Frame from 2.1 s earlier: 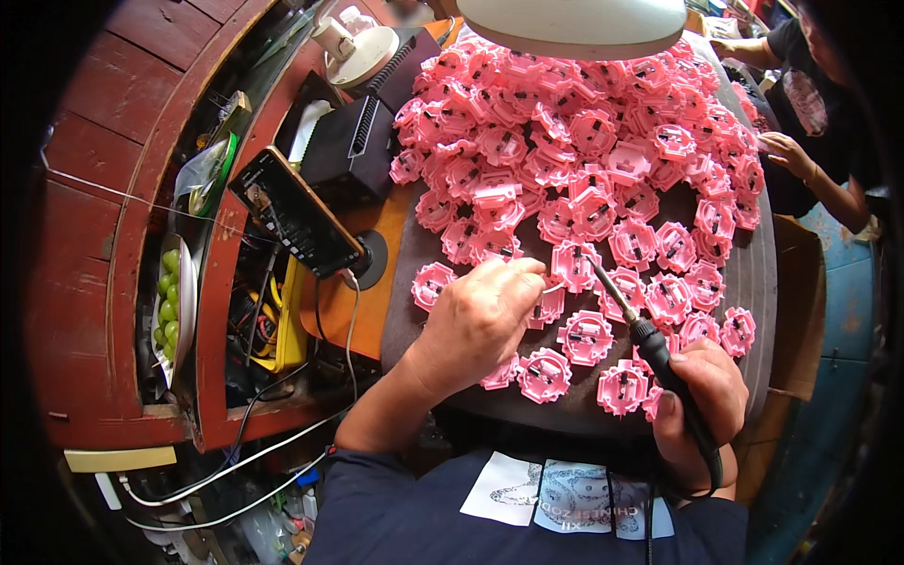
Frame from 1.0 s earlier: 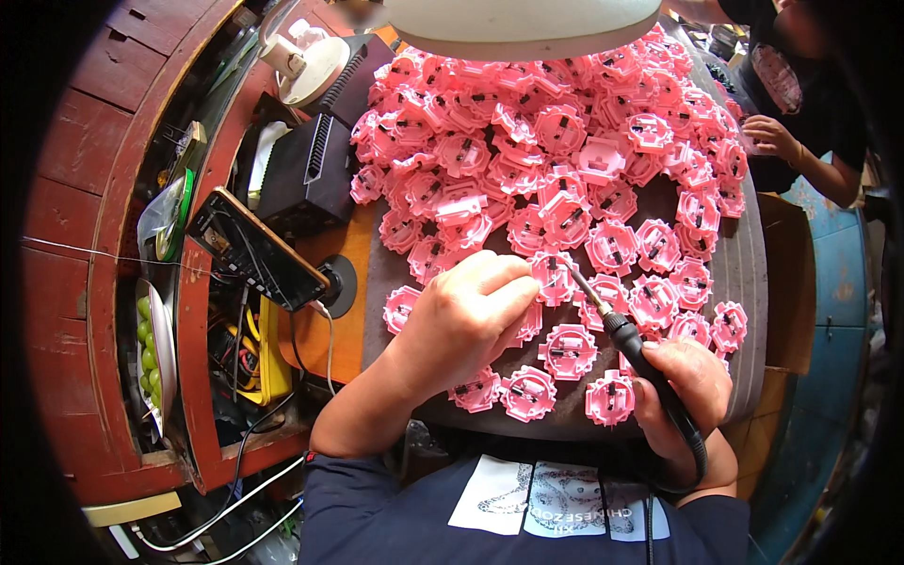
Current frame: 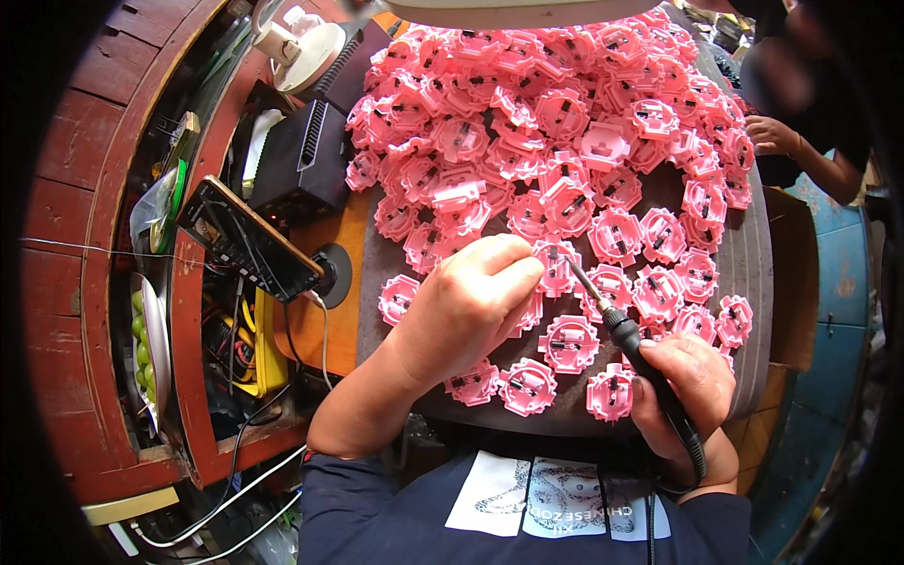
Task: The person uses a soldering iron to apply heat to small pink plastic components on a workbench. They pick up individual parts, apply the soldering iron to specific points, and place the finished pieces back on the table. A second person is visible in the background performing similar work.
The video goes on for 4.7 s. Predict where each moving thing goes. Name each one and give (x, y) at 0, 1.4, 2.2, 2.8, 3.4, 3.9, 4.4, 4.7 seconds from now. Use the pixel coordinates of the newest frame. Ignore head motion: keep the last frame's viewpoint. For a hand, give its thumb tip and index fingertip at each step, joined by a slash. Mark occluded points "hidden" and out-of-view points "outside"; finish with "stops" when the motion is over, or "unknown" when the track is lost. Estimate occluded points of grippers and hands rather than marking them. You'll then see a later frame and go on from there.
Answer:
thin silver solder wire: (551, 263) (534, 281) (539, 273) (546, 272) (513, 292) stops
left hand: (532, 285)/(537, 272) (517, 303)/(522, 286) (523, 297)/(527, 283) (529, 293)/(533, 278) (495, 315)/(495, 297) (500, 317)/(498, 301) stops
right hand: (632, 377)/(644, 346) (636, 386)/(652, 356) (623, 386)/(639, 356) (622, 387)/(638, 355) (639, 394)/(653, 360) (646, 394)/(665, 358) stops

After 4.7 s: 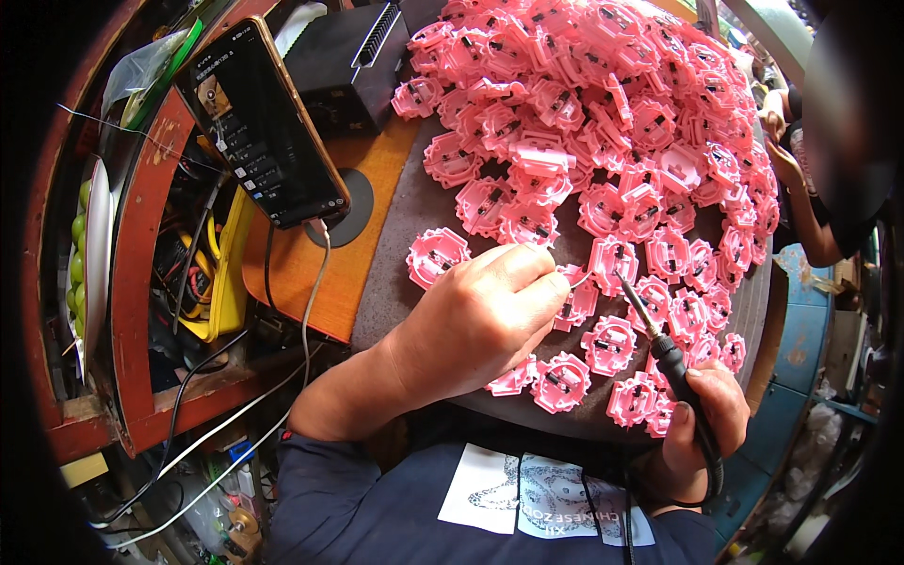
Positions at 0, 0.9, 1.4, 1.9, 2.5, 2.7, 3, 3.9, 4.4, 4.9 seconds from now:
black soldering iron: (675, 370) (646, 384) (645, 388) (643, 387) (640, 385) (639, 383) (634, 382) (631, 395) (630, 396) (639, 396)
thin silver solder wire: (579, 281) (557, 301) (561, 303) (559, 299) (546, 293) (546, 294) (546, 293) (544, 311) (547, 306) (538, 301)
left hand: (546, 308)/(560, 289) (526, 326)/(545, 305) (528, 324)/(545, 306) (530, 321)/(549, 303) (520, 317)/(536, 299) (519, 317)/(535, 300) (518, 315)/(536, 298) (516, 329)/(529, 314) (521, 327)/(535, 311) (514, 317)/(526, 303)
right hand: (671, 406)/(691, 375) (638, 416)/(662, 386) (638, 417)/(661, 389) (636, 414)/(657, 387) (632, 415)/(656, 383) (629, 414)/(653, 380) (624, 413)/(647, 381) (624, 426)/(643, 397) (624, 424)/(643, 396) (628, 425)/(650, 397)

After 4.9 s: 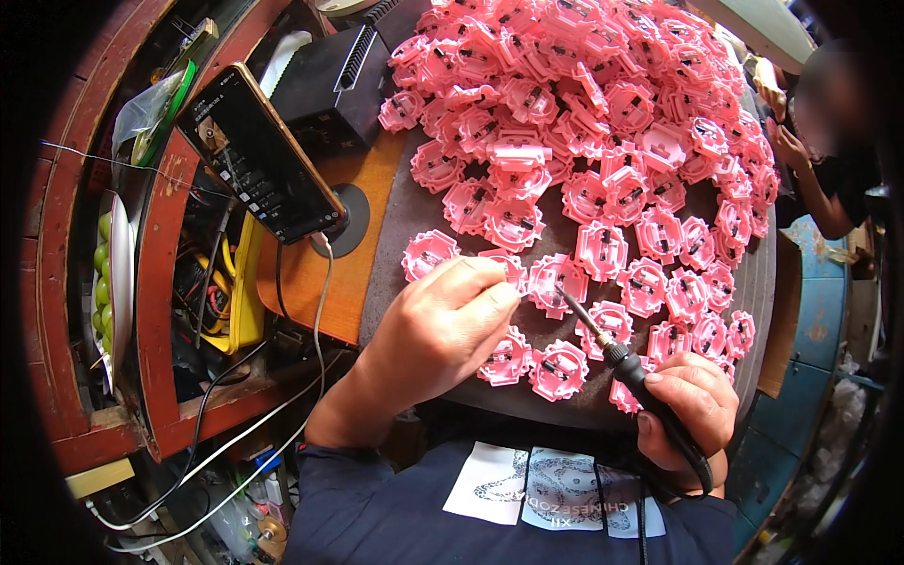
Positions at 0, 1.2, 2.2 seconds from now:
black soldering iron: (637, 380) (711, 373) (707, 370)
thin silver solder wire: (528, 292) (638, 301) (635, 290)
left hand: (507, 310)/(515, 295) (602, 327)/(623, 311) (603, 311)/(621, 297)
right hand: (629, 411)/(647, 380) (706, 400)/(725, 374) (699, 394)/(721, 369)

